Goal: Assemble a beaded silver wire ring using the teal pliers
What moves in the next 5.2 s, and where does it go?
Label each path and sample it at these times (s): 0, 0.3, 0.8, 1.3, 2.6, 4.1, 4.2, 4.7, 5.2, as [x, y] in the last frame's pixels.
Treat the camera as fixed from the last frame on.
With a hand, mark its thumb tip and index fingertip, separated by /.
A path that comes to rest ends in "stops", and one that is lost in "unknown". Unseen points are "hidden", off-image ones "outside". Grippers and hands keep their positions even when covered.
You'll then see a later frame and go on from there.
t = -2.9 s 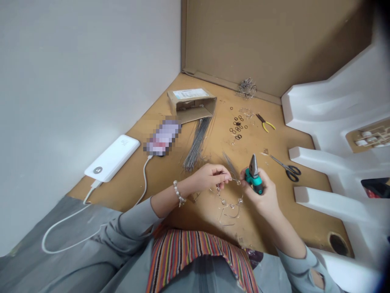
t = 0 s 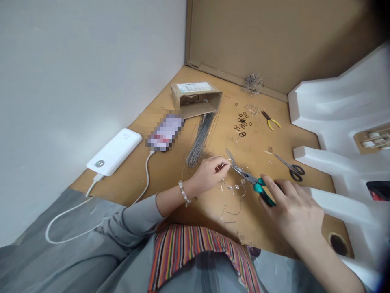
teal-handled pliers: [255, 183] [255, 183] [268, 195] [265, 182] stops
beaded silver wire ring: [232, 182] [230, 181] [232, 180] [228, 173] [226, 180] [225, 180] [223, 181] stops
left hand: [227, 166]/[229, 172] [227, 165]/[229, 171] [229, 163]/[231, 167] [225, 158]/[225, 161] [230, 170]/[228, 165] [228, 169]/[225, 169] [226, 169]/[224, 170] [222, 170]/[222, 173] [223, 167]/[225, 162]
right hand: [263, 189]/[264, 178] [262, 190]/[265, 177] [273, 202]/[274, 185] [265, 186]/[272, 179] [235, 168]/[230, 176] [235, 171]/[232, 172] [234, 173]/[232, 175] [243, 160]/[241, 162] [244, 164]/[241, 163]

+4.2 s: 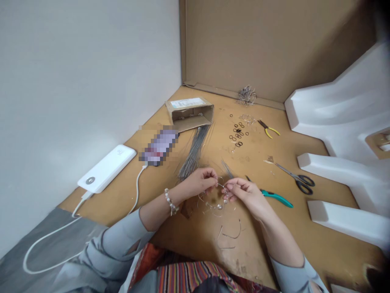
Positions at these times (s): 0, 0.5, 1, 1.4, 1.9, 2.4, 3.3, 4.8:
beaded silver wire ring: [215, 195] [214, 195] [214, 198] [215, 197] [215, 195] [213, 195] [213, 195] [216, 204]
left hand: [218, 182]/[216, 183] [216, 184]/[215, 186] [215, 179]/[218, 173] [221, 182]/[220, 184] [219, 177]/[217, 181] [223, 174]/[218, 177] [220, 170]/[215, 172] [231, 208]/[223, 207]
right hand: [227, 186]/[225, 188] [239, 171]/[237, 173] [240, 176]/[237, 175] [237, 184]/[231, 188] [224, 179]/[224, 184] [220, 181]/[224, 179] [221, 172]/[220, 174] [227, 189]/[226, 193]

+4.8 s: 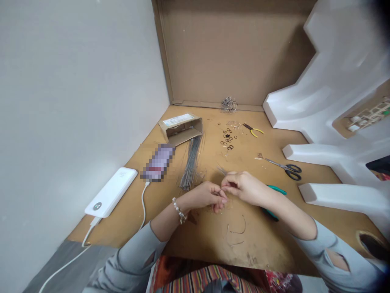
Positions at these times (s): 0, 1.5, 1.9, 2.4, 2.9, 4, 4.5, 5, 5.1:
teal-handled pliers: [272, 194] [241, 195] [242, 196] [243, 198] [246, 206] [254, 202] [255, 199] [255, 195] [256, 195]
beaded silver wire ring: [218, 203] [213, 198] [213, 197] [213, 197] [211, 196] [211, 199] [213, 200] [214, 206] [216, 206]
left hand: [231, 203]/[225, 204] [221, 180]/[222, 181] [221, 181]/[224, 183] [221, 180]/[219, 183] [215, 174]/[215, 182] [221, 188]/[216, 196] [225, 192]/[223, 195] stops
right hand: [225, 187]/[225, 191] [245, 208]/[243, 203] [245, 209]/[245, 206] [249, 211]/[245, 208] [253, 218]/[248, 213] [275, 212]/[270, 213] unknown

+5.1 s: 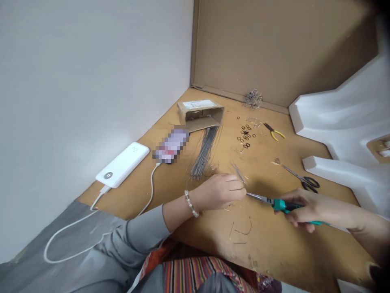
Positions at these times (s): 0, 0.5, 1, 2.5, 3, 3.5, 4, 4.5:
teal-handled pliers: [278, 204] [276, 198] [277, 196] [263, 193] [265, 194] [265, 195] [268, 192] [278, 191]
beaded silver wire ring: [228, 203] [226, 197] [226, 193] [225, 194] [226, 195] [225, 193] [225, 194] [227, 195]
left hand: [240, 194]/[238, 196] [238, 188]/[236, 190] [232, 176]/[227, 181] [235, 181]/[225, 186] [234, 179]/[228, 186] [230, 173]/[223, 179] [233, 176]/[225, 180] [237, 187]/[229, 191]
right hand: [289, 219]/[280, 217] [287, 208]/[279, 211] [287, 206]/[278, 195] [283, 192]/[265, 183] [276, 201]/[267, 193] [273, 205]/[267, 197] [267, 197]/[273, 186] [240, 186]/[235, 183]

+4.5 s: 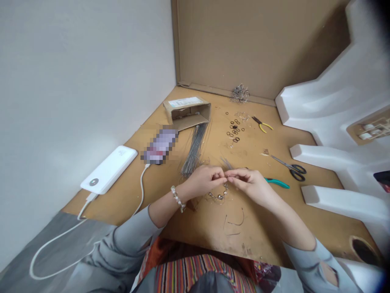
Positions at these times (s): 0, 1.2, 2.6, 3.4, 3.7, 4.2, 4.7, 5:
left hand: [226, 180]/[220, 184] [223, 178]/[223, 175] [225, 172]/[218, 177] [227, 177]/[229, 176] [230, 180]/[229, 181] [223, 165]/[220, 167] [223, 168]/[222, 170] [223, 170]/[226, 171]
right hand: [229, 178]/[225, 176] [233, 174]/[234, 177] [232, 179]/[229, 180] [230, 179]/[229, 182] [229, 179]/[229, 180] [231, 177]/[229, 171] [230, 175]/[229, 177] [230, 176]/[229, 179]

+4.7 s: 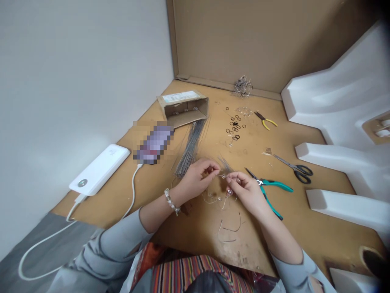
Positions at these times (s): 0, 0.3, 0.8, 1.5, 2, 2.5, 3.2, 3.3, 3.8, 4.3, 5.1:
left hand: [219, 171]/[218, 173] [218, 173]/[222, 174] [218, 178]/[221, 180] [220, 176]/[222, 176] [215, 176]/[221, 177] [213, 177]/[214, 180] [214, 179]/[212, 184] [213, 180]/[212, 184] [217, 177]/[216, 180] [220, 171]/[218, 174] [220, 173]/[218, 176]
right hand: [226, 178]/[225, 180] [227, 179]/[226, 182] [227, 181]/[226, 183] [225, 184]/[221, 182] [224, 183]/[226, 185] [225, 184]/[222, 183] [227, 186]/[224, 186] [227, 187]/[225, 187] [227, 188]/[225, 187] [221, 185]/[221, 188] [221, 185]/[222, 188]

